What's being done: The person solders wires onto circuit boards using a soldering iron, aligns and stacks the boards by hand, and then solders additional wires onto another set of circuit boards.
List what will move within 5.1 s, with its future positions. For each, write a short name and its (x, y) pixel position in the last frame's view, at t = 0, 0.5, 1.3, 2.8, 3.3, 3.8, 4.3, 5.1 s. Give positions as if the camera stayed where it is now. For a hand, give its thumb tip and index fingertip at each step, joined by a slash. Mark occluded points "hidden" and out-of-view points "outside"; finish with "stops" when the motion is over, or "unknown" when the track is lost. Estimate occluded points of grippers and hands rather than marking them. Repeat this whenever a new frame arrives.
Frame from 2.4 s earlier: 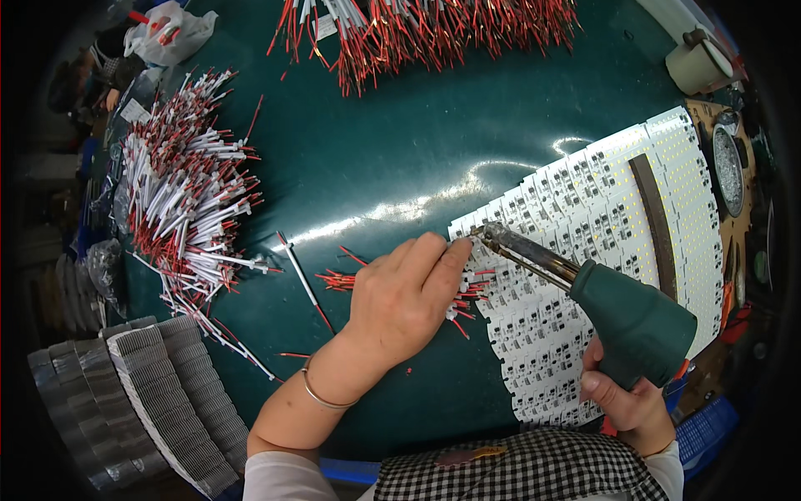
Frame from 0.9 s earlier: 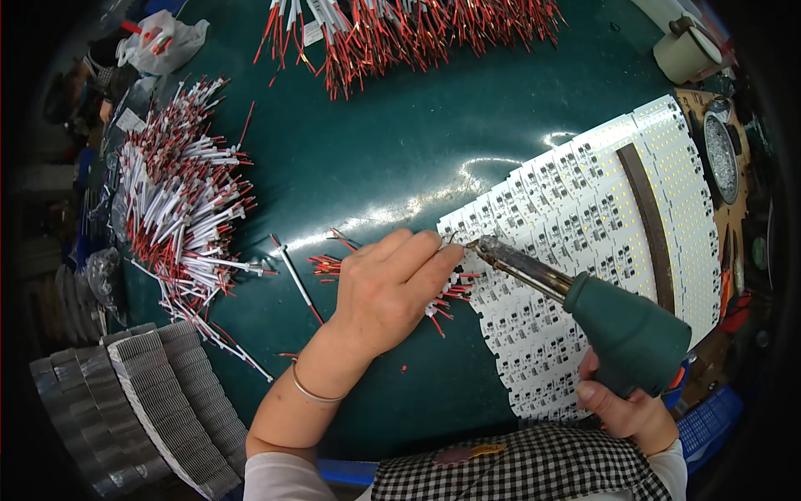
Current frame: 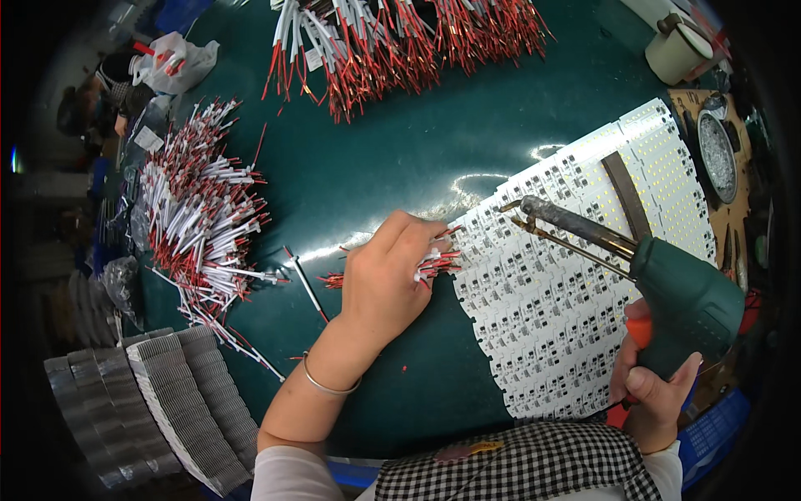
green soldering gun: (670, 282) (642, 280) (615, 288) (644, 298) (615, 318) (610, 323) (692, 277) (639, 288)
left hand: (433, 250)/(439, 232) (416, 266)/(442, 234) (433, 265)/(451, 242) (431, 264)/(453, 242) (432, 268)/(456, 252) (432, 272)/(456, 251) (422, 262)/(430, 241) (427, 258)/(458, 233)
right hand: (624, 374)/(644, 293) (601, 374)/(611, 305) (579, 388)/(599, 314) (600, 383)/(621, 315) (576, 399)/(589, 341) (569, 403)/(584, 353) (647, 368)/(656, 300) (600, 375)/(611, 313)

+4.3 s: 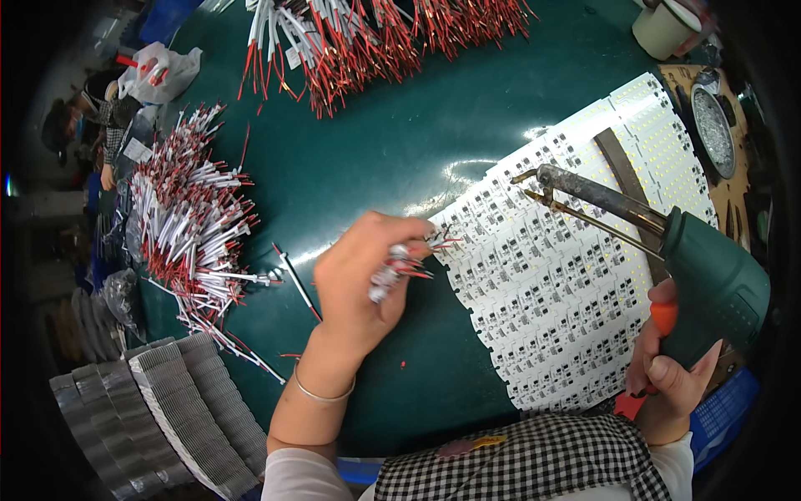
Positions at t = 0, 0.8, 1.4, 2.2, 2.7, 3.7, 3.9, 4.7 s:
green soldering gun: (697, 257) (642, 270) (619, 272) (605, 271) (648, 261) (606, 304) (644, 293) (678, 254)
small bunch of red and white wires: (386, 266) (397, 266) (400, 272) (399, 266) (398, 267) (396, 270) (398, 270) (406, 254)
left hand: (414, 255)/(420, 233) (421, 250)/(450, 223) (440, 244)/(454, 226) (415, 257)/(452, 225) (416, 255)/(451, 225) (426, 260)/(456, 233) (441, 251)/(459, 232) (435, 234)/(462, 206)
right hand: (655, 355)/(660, 282) (606, 364)/(614, 298) (587, 368)/(600, 307) (579, 365)/(590, 307) (606, 362)/(620, 288) (579, 378)/(585, 342) (587, 385)/(601, 339) (644, 354)/(655, 274)

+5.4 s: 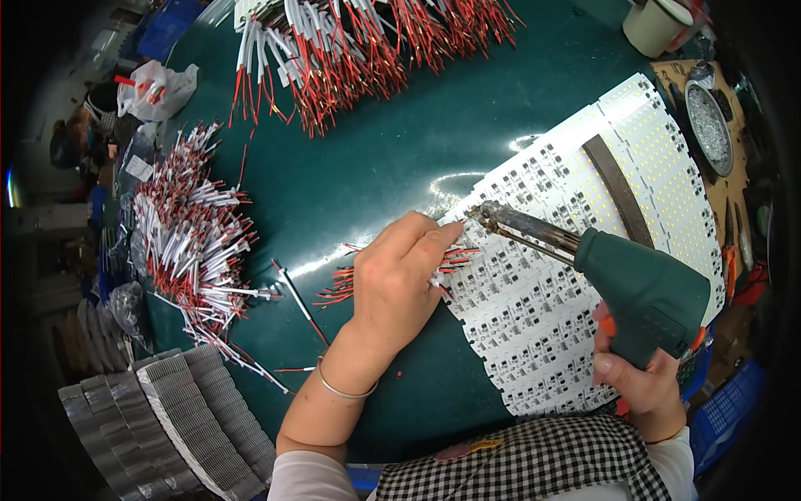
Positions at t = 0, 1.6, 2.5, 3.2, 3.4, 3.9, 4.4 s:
green soldering gun: (621, 273) (615, 297) (726, 259) (662, 258) (659, 255) (649, 254) (642, 255)
small bunch of red and white wires: (405, 269) (401, 265) (397, 257) (409, 252) (406, 254) (409, 258) (414, 259)
left hand: (418, 260)/(457, 228) (430, 259)/(461, 235) (436, 248)/(447, 219) (432, 242)/(466, 208) (427, 239)/(462, 207) (446, 244)/(474, 216) (445, 247)/(469, 213)
right hand: (590, 367)/(607, 304) (585, 380)/(596, 328) (677, 365)/(692, 282) (624, 356)/(636, 281) (624, 358)/(636, 281) (616, 359)/(626, 284) (611, 354)/(620, 285)

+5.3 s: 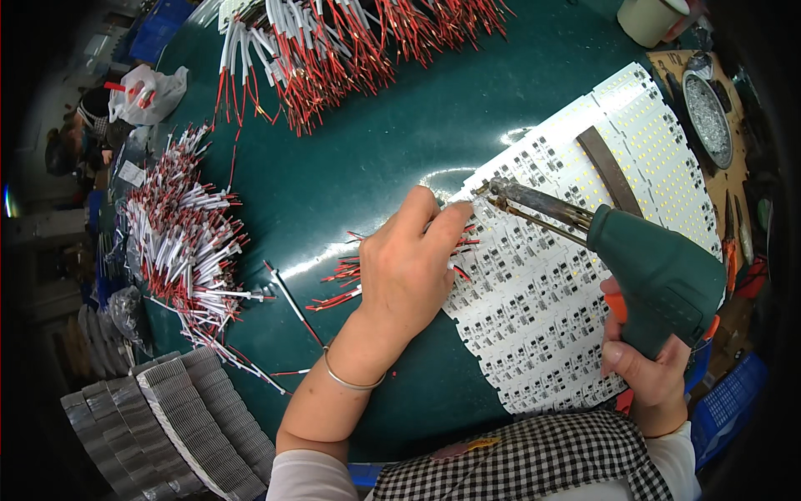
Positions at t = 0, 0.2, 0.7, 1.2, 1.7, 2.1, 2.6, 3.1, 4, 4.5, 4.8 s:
green soldering gun: (633, 250) (633, 249) (630, 249) (623, 252) (649, 250) (660, 262) (627, 280) (619, 294) (681, 260) (629, 277) (614, 290)
left hand: (436, 241)/(460, 207) (425, 243)/(461, 211) (424, 242)/(462, 206) (439, 234)/(458, 205) (445, 234)/(458, 206) (439, 236)/(457, 205) (443, 238)/(468, 218) (451, 246)/(466, 215) (453, 240)/(466, 217) (444, 245)/(471, 216) unknown
right hand: (599, 353)/(622, 277) (600, 354)/(624, 276) (597, 354)/(621, 276) (595, 355)/(607, 285) (610, 347)/(617, 291) (620, 360)/(629, 290) (598, 372)/(608, 315) (590, 380)/(592, 342) (632, 357)/(646, 284) (599, 373)/(616, 302) (588, 378)/(593, 318)

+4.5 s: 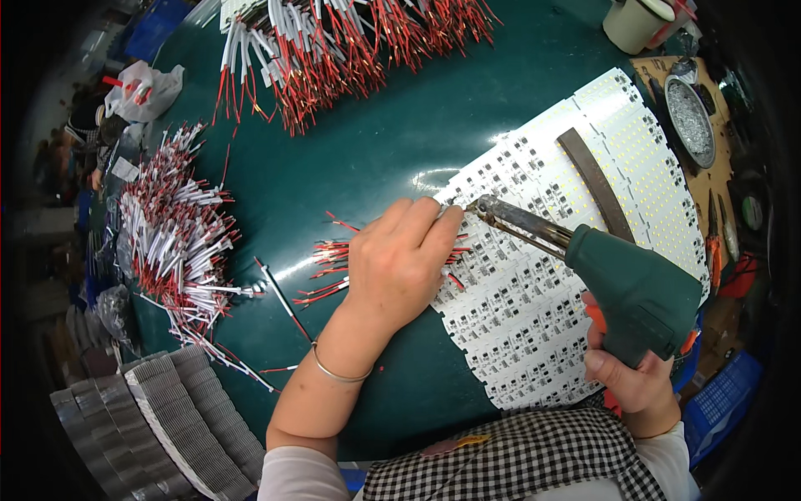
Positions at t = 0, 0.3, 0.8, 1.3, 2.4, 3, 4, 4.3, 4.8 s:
green soldering gun: (611, 272) (595, 283) (663, 272) (607, 276) (769, 219) (679, 244) (617, 254) (604, 252) (658, 234)
small bunch of red and white wires: (390, 252) (391, 252) (391, 253) (390, 252) (389, 236) (403, 234) (404, 244) stops
right hand: (584, 366)/(598, 296) (574, 370)/(576, 310) (625, 362)/(639, 290) (576, 367)/(591, 299) (739, 245)/(742, 222) (642, 340)/(659, 255) (591, 348)/(604, 275) (581, 345)/(590, 282) (627, 319)/(629, 259)

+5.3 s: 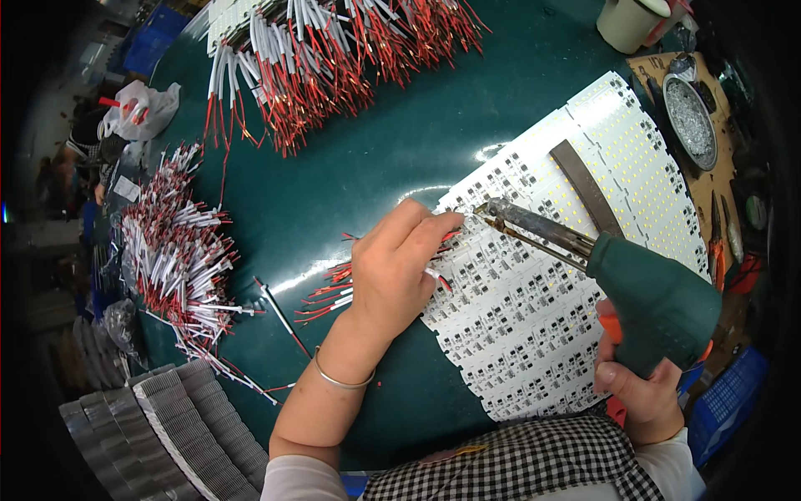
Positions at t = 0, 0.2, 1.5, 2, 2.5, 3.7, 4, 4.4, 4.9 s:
green soldering gun: (631, 278) (625, 281) (761, 223) (686, 231) (637, 253) (628, 254) (611, 254) (641, 248) (644, 275)
small bunch of red and white wires: (393, 263) (394, 262) (381, 252) (391, 256) (405, 261) (406, 263) (406, 263) (407, 262) (402, 257)
left hand: (423, 245)/(452, 218) (423, 245)/(455, 220) (414, 216)/(424, 204) (409, 238)/(447, 202) (428, 246)/(462, 208) (437, 239)/(462, 208) (435, 242)/(461, 208) stops
right hand: (591, 377)/(612, 306) (589, 378)/(609, 311) (722, 335)/(731, 246) (658, 335)/(658, 252) (609, 352)/(624, 274) (602, 348)/(615, 278) (588, 346)/(600, 295) (611, 346)/(619, 264) (607, 364)/(621, 293)

